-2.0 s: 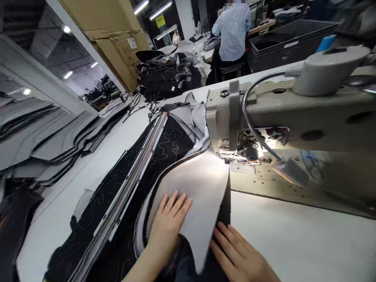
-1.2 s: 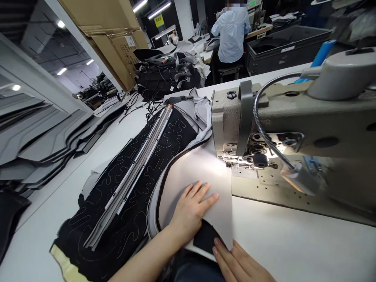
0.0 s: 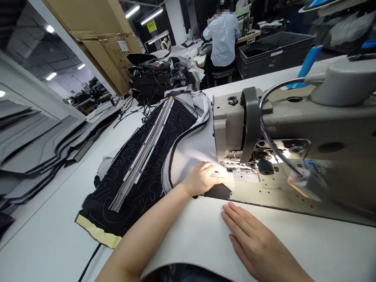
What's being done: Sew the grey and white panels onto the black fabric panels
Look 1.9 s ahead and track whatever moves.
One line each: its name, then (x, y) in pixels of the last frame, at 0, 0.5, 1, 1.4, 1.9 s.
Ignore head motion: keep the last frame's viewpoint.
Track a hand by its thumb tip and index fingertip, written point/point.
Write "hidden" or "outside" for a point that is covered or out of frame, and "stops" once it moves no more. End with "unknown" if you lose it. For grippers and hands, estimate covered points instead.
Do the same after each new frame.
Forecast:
black seat cover panel with orange stripe and quilted back: (154, 157) (156, 149) (156, 148) (158, 148) hidden
left hand: (216, 178)/(226, 181) (216, 163)/(226, 167) (216, 163)/(226, 166) (215, 161)/(225, 163) unknown

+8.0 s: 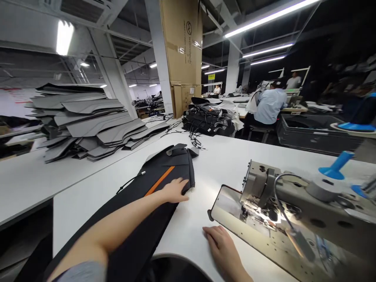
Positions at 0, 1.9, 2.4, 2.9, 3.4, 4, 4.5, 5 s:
black seat cover panel with orange stripe and quilted back: (138, 208) hidden (160, 188) (128, 192) (145, 214) (173, 224) (186, 237) (197, 236)
grey and white fabric side panel: hidden hidden hidden (166, 192) (156, 172) (152, 178) (160, 193) (171, 192)

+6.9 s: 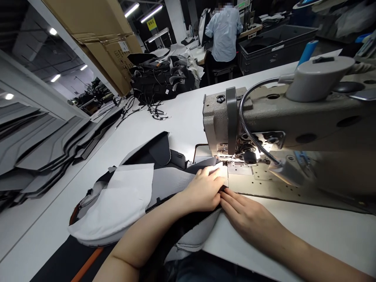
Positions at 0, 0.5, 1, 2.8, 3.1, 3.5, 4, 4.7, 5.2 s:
black seat cover panel with orange stripe and quilted back: (170, 239) (168, 244) (173, 222) hidden (126, 279) (162, 247) (187, 249) (188, 245) (184, 246)
grey and white fabric side panel: (134, 196) (131, 199) (134, 190) hidden (140, 187) (149, 184) (161, 203) (164, 210) (159, 206)
left hand: (218, 192)/(225, 184) (217, 195)/(221, 189) (202, 173)/(209, 161) unknown
right hand: (232, 210)/(219, 200) (231, 213)/(218, 203) (231, 216)/(219, 214) unknown

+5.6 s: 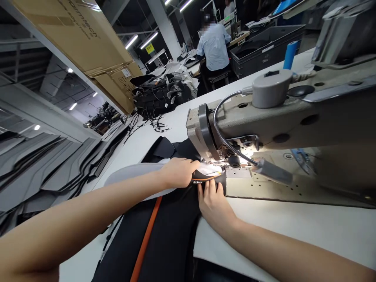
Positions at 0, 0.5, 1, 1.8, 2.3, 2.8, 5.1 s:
black seat cover panel with orange stripe and quilted back: (164, 227) (169, 246) (183, 261) (175, 248) (176, 248) (175, 243) (186, 234)
grey and white fabric side panel: (147, 176) (164, 195) (169, 216) (168, 200) (168, 197) (167, 195) (155, 188)
left hand: (189, 174)/(193, 173) (213, 200)/(222, 189) (220, 208)/(229, 191) (219, 191)/(221, 178) (218, 190)/(225, 176) (216, 185)/(220, 187) (201, 175)/(200, 174)
right hand: (204, 200)/(200, 185) (214, 232)/(200, 214) (217, 227)/(208, 213) (219, 214)/(208, 202) (216, 212)/(206, 198) (216, 208)/(206, 194) (214, 196)/(205, 188)

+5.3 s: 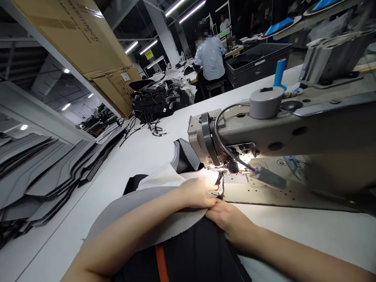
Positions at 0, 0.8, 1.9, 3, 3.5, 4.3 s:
black seat cover panel with orange stripe and quilted back: (182, 251) (187, 257) (189, 249) (209, 247) (215, 242) (217, 245)
grey and white fabric side panel: (156, 200) (156, 200) (156, 192) (167, 199) (172, 199) (171, 196)
left hand: (214, 200)/(217, 192) (214, 197)/(220, 196) (194, 190)/(204, 189) (215, 192)/(221, 179) (215, 188)/(222, 182) (211, 204)/(218, 181)
right hand: (209, 219)/(204, 217) (221, 227)/(209, 212) (202, 193)/(194, 195) (234, 210)/(216, 206) (236, 205)/(222, 204) (243, 211)/(223, 205)

